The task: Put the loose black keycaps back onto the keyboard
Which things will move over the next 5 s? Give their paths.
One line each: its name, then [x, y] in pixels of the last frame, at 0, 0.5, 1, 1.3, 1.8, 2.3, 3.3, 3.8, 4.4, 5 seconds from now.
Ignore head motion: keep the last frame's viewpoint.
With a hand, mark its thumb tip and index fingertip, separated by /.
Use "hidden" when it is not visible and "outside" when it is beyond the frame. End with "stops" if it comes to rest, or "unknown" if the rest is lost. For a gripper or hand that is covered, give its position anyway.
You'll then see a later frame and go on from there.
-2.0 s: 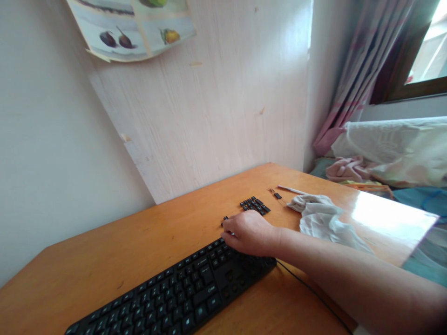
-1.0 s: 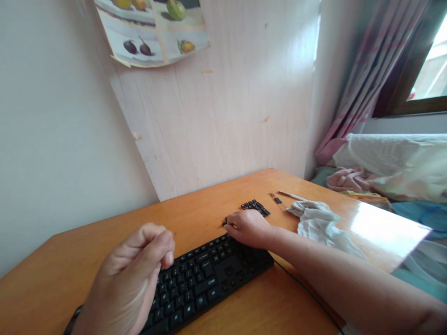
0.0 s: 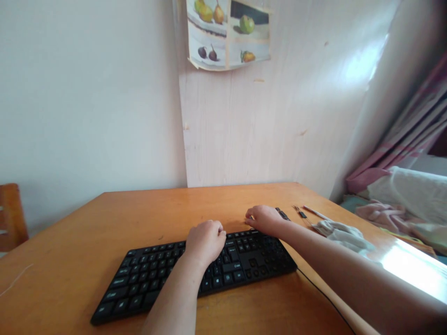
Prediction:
small black keycap: [252, 221] [244, 218] [235, 215] [236, 215] [235, 218] [236, 218] [249, 258] [253, 270] stops
left hand: [224, 233]/[223, 238] [224, 227]/[225, 234] [235, 218]/[238, 220] [235, 218]/[239, 217] [233, 218]/[234, 217] [235, 219]/[234, 219] [230, 219]/[230, 220] [230, 218]/[230, 221] [231, 221]/[231, 223] [233, 223]/[233, 225]
right hand: [248, 221]/[249, 220] [244, 215]/[244, 217] [239, 214]/[236, 218] [236, 221]/[235, 217] [237, 224]/[234, 218] [240, 223]/[237, 219] [253, 260]/[254, 263] [258, 274]/[259, 281] [257, 275]/[257, 282] [257, 275]/[262, 285]

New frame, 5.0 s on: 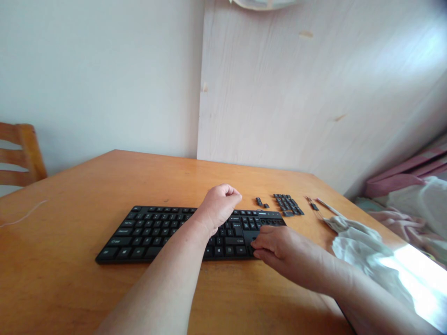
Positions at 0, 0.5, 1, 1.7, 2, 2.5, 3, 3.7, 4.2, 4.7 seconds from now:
left hand: [242, 199]/[241, 201] [243, 199]/[242, 202] [242, 200]/[241, 203] [241, 200]/[240, 203] [240, 201]/[240, 204] [240, 201]/[240, 203] [240, 200]/[240, 203] [240, 199]/[239, 203] [235, 200]/[236, 204] [235, 205]/[236, 208]
right hand: [259, 252]/[262, 262] [258, 249]/[261, 261] [258, 251]/[262, 258] [256, 251]/[259, 258] [255, 251]/[258, 259] [260, 254]/[260, 261] [262, 248]/[264, 258] [266, 256]/[265, 267] [279, 210]/[271, 216] [272, 198]/[271, 205]

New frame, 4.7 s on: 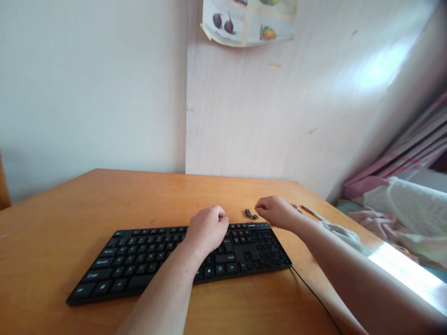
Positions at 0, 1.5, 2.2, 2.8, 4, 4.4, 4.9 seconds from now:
small black keycap: [247, 211] hidden hidden [246, 219] stops
left hand: [224, 220]/[226, 223] [225, 221]/[225, 223] [247, 220]/[249, 220] [247, 220]/[247, 221] stops
right hand: [261, 210]/[260, 216] [245, 206]/[249, 209] [248, 214]/[251, 222] [246, 221]/[249, 225] [250, 227]/[244, 226] stops

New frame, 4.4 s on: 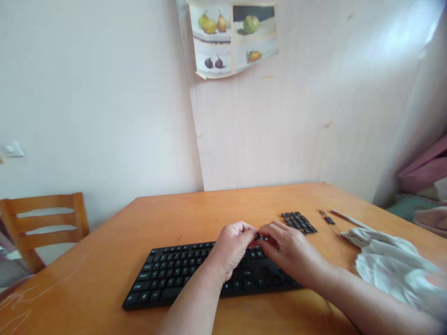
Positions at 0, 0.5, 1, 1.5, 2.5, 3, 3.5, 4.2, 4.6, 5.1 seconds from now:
small black keycap: [258, 235] [256, 236] [256, 235] [256, 234] [265, 268] stops
left hand: [259, 233]/[260, 237] [257, 232]/[259, 236] [256, 232]/[259, 234] [257, 230]/[259, 235] [245, 221]/[245, 225] [245, 223]/[246, 228] [246, 224]/[246, 229] [248, 226]/[248, 232] [251, 234]/[251, 237] [252, 236]/[252, 239]
right hand: [263, 242]/[258, 240] [263, 241]/[259, 239] [264, 241]/[258, 237] [264, 239]/[259, 236] [277, 270]/[274, 270] [274, 273]/[272, 274] [274, 274]/[274, 275] [273, 274]/[275, 278] stops

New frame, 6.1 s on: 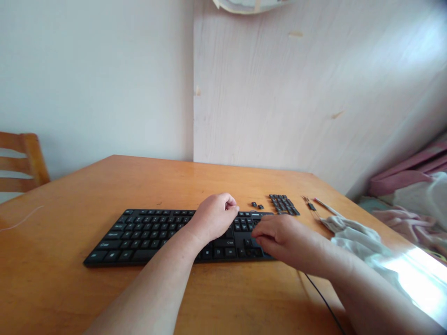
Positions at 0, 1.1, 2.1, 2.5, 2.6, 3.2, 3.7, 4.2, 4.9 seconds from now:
small black keycap: [254, 204] [254, 204] [254, 204] [254, 204] [254, 204] [253, 204] [252, 204] [250, 197] [245, 201]
left hand: [238, 208]/[236, 211] [241, 269]/[240, 209] [242, 257]/[236, 208] [243, 253]/[237, 209] [242, 253]/[237, 209] [242, 252]/[238, 211] [242, 252]/[238, 211] [243, 250]/[236, 212] [248, 201]/[253, 200]
right hand: [261, 241]/[259, 250] [265, 273]/[248, 221] [268, 205]/[264, 206] [261, 202]/[259, 202] [260, 202]/[257, 201] [257, 205]/[255, 202] [256, 205]/[255, 204] [254, 200]/[253, 199] [252, 208]/[247, 205]

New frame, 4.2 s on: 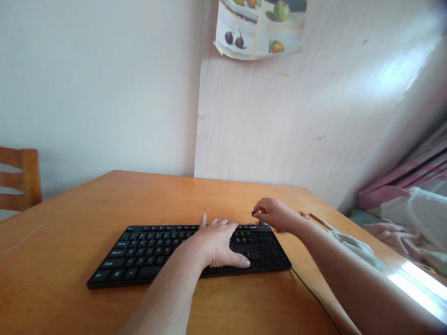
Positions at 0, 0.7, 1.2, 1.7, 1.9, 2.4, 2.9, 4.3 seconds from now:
small black keycap: [254, 213] [251, 219] [252, 219] [253, 224] [254, 223] [256, 224] [256, 222] [255, 257]
left hand: [251, 267]/[241, 228] [255, 218]/[258, 216] [254, 218]/[256, 218] [254, 224]/[254, 219] [254, 222]/[252, 216] [257, 226]/[258, 221] [255, 220]/[253, 215] [244, 210]/[240, 208]
right hand: [256, 215]/[255, 215] [257, 224]/[252, 221] [257, 226]/[250, 219] [256, 223]/[255, 229] [258, 219]/[257, 223] [257, 219]/[258, 224] [259, 219]/[258, 220] [261, 261]/[258, 263]

